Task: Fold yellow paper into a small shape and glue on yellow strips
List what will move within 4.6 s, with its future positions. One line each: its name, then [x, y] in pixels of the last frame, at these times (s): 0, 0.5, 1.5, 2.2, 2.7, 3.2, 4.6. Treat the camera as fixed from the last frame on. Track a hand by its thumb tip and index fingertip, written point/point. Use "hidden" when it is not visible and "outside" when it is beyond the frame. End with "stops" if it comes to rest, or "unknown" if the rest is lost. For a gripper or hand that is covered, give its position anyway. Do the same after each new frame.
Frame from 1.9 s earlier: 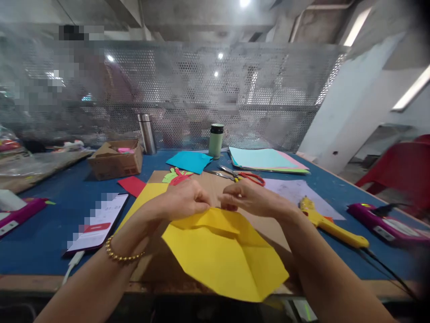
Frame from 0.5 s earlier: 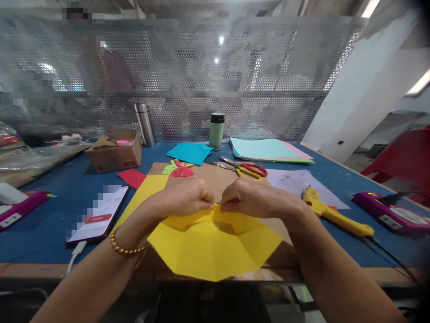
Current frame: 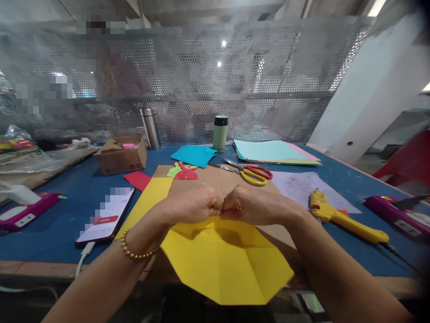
creased yellow paper: [226, 257] [226, 247] [233, 254] [221, 246] [225, 240] [213, 237] [229, 247]
left hand: [213, 210]/[205, 218] [211, 209]/[206, 216] [204, 214]/[197, 210] [208, 211]/[200, 213] [209, 207]/[201, 208] [207, 208]/[197, 205] [214, 211]/[203, 212]
right hand: [224, 216]/[227, 221] [228, 210]/[232, 219] [231, 220]/[239, 224] [235, 217]/[238, 219] [237, 208]/[238, 211] [221, 196]/[239, 207] [227, 203]/[227, 213]

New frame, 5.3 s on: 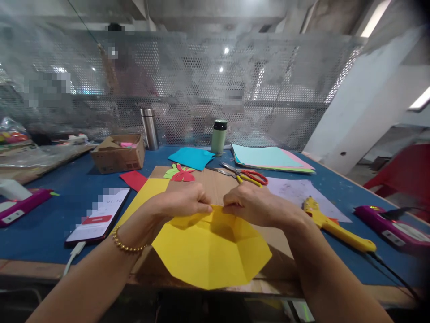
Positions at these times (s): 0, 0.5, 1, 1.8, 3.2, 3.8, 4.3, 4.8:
creased yellow paper: [212, 246] [204, 251] [212, 251] [219, 247] [215, 190] [217, 212] [217, 203] [225, 206]
left hand: [209, 212]/[195, 211] [208, 218]/[194, 211] [210, 218]/[197, 214] [207, 214]/[195, 213] [201, 178]/[202, 182] [202, 191]/[219, 174] [202, 187]/[209, 172] [207, 189]/[217, 171]
right hand: [229, 208]/[231, 217] [227, 211]/[231, 219] [224, 214]/[234, 221] [220, 210]/[232, 219] unknown

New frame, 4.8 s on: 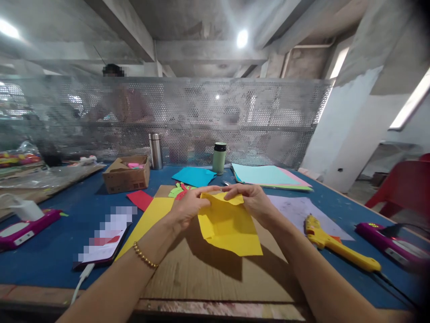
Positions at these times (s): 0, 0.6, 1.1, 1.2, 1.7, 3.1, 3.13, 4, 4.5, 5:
creased yellow paper: [228, 224] [246, 245] [245, 248] [244, 245] [246, 260] [237, 258] [237, 258] [228, 258] stops
left hand: [210, 208]/[219, 190] [223, 197]/[220, 219] [227, 222]/[223, 216] [225, 222]/[222, 217] [233, 228]/[222, 231] [227, 218]/[214, 225] [226, 218]/[213, 225] [217, 218]/[215, 222] [216, 214]/[206, 217] [215, 213]/[209, 219]
right hand: [228, 198]/[225, 200] [231, 209]/[230, 214] [232, 195]/[224, 197] [230, 196]/[231, 206] [225, 212]/[239, 223] [221, 213]/[224, 214] [220, 212]/[224, 213] [225, 212]/[222, 220] [224, 214]/[222, 222] [222, 208]/[235, 221]

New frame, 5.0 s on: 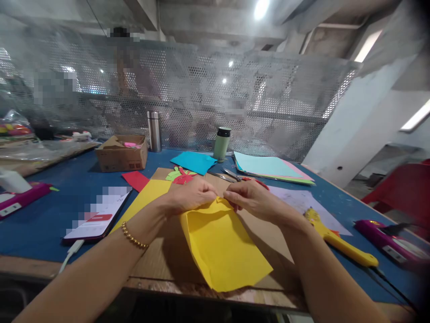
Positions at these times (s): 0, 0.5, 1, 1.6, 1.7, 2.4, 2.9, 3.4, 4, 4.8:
left hand: [215, 198]/[208, 204] [215, 203]/[208, 208] [218, 202]/[209, 206] [216, 203]/[207, 205] [216, 204]/[208, 206] [221, 207]/[211, 210] [222, 207]/[212, 211] [220, 208]/[215, 210] [223, 206]/[215, 209] [221, 201]/[220, 201]
right hand: [223, 194]/[235, 208] [223, 202]/[233, 211] [226, 202]/[235, 210] [224, 204]/[233, 214] [225, 206]/[232, 214] [226, 207]/[233, 215] [224, 197]/[229, 210] [223, 202]/[228, 212] [222, 201]/[230, 211] [223, 198]/[224, 199]

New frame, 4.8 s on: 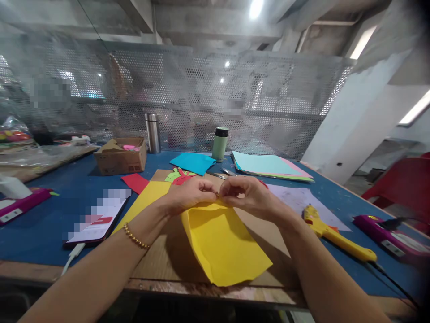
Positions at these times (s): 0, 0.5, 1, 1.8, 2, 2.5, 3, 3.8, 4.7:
right hand: [221, 197]/[223, 199] [225, 197]/[223, 201] [229, 199]/[223, 202] [225, 194]/[226, 200] [222, 195]/[226, 203] [222, 192]/[234, 204] [223, 198]/[228, 203] stops

